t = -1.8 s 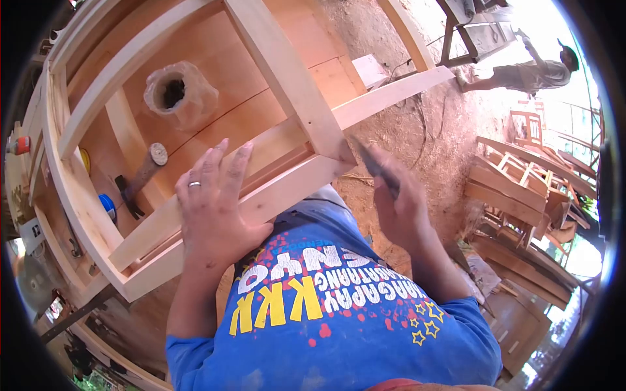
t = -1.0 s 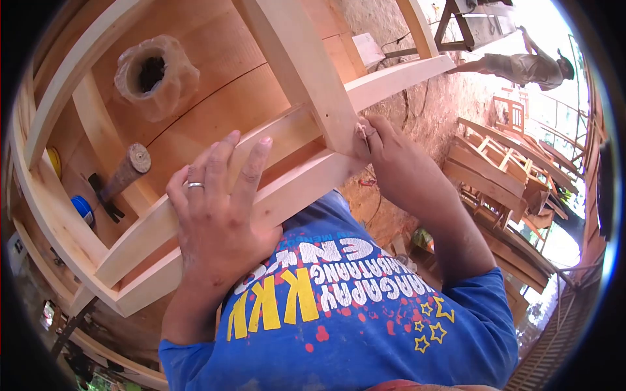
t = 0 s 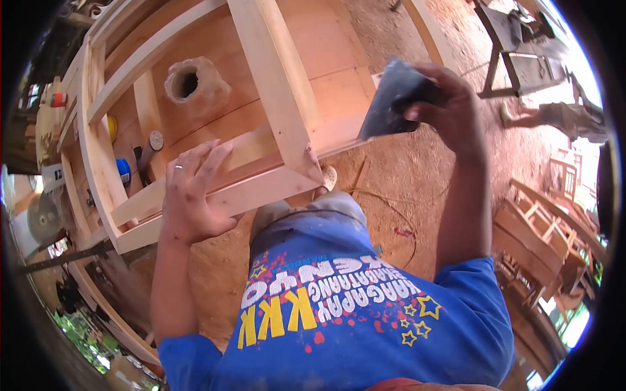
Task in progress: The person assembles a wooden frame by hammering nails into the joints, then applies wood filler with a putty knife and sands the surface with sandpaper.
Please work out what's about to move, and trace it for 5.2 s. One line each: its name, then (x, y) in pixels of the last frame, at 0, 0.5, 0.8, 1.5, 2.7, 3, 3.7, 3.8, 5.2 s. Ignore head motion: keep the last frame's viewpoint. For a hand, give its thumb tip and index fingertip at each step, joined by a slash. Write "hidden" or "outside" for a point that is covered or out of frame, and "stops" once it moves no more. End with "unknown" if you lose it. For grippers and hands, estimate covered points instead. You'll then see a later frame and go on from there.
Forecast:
flat metal putty scraper: (393, 101) (285, 83) (298, 100) (337, 138) (355, 178) (348, 231) (123, 248) (106, 232) (53, 216)
small wooden board with pink filler: hidden hidden hidden hidden hidden hidden (48, 195) (48, 195) (58, 216)
left hand: (233, 208)/(228, 144) (230, 209)/(229, 144) (228, 210)/(228, 145) (231, 209)/(234, 145) (229, 212)/(227, 155) (225, 214)/(219, 189) (94, 266)/(94, 260) (90, 265)/(92, 258) (59, 218)/(65, 201)
right hand: (403, 110)/(406, 67) (288, 31)/(280, 51) (282, 66)/(287, 70) (322, 123)/(342, 104) (336, 174)/(338, 144) (350, 220)/(356, 188) (106, 244)/(106, 223) (92, 227)/(93, 210) (47, 216)/(50, 205)

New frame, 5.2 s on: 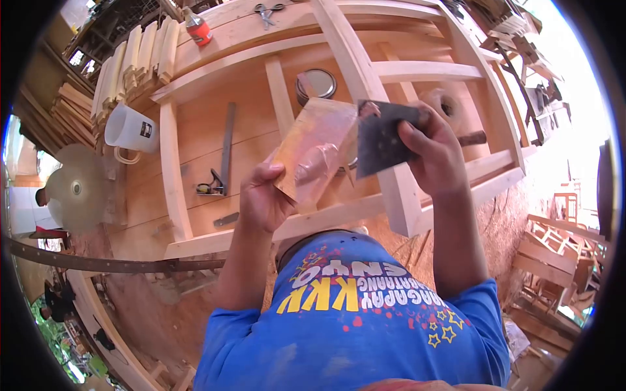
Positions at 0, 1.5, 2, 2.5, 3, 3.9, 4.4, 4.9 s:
flat metal putty scraper: (384, 137) (407, 198) (409, 202) (408, 160) (381, 168) (312, 172) (304, 179) (295, 180)
small wooden board with pink filler: (313, 152) (387, 159) (367, 167) (272, 168) (293, 191) (299, 211) (291, 213) (294, 211)
left hand: (279, 162)/(306, 141) (365, 169)/(378, 162) (342, 173)/(354, 167) (258, 191)/(268, 173) (275, 186)/(281, 178) (271, 193)/(274, 196) (259, 186)/(255, 181) (399, 226)/(446, 226)
right hand: (406, 125)/(396, 114) (413, 229)/(411, 212) (412, 235)/(401, 219) (407, 173)/(406, 145) (377, 168)/(377, 135) (299, 170)/(286, 152) (297, 178)/(286, 159) (388, 315)/(383, 278)

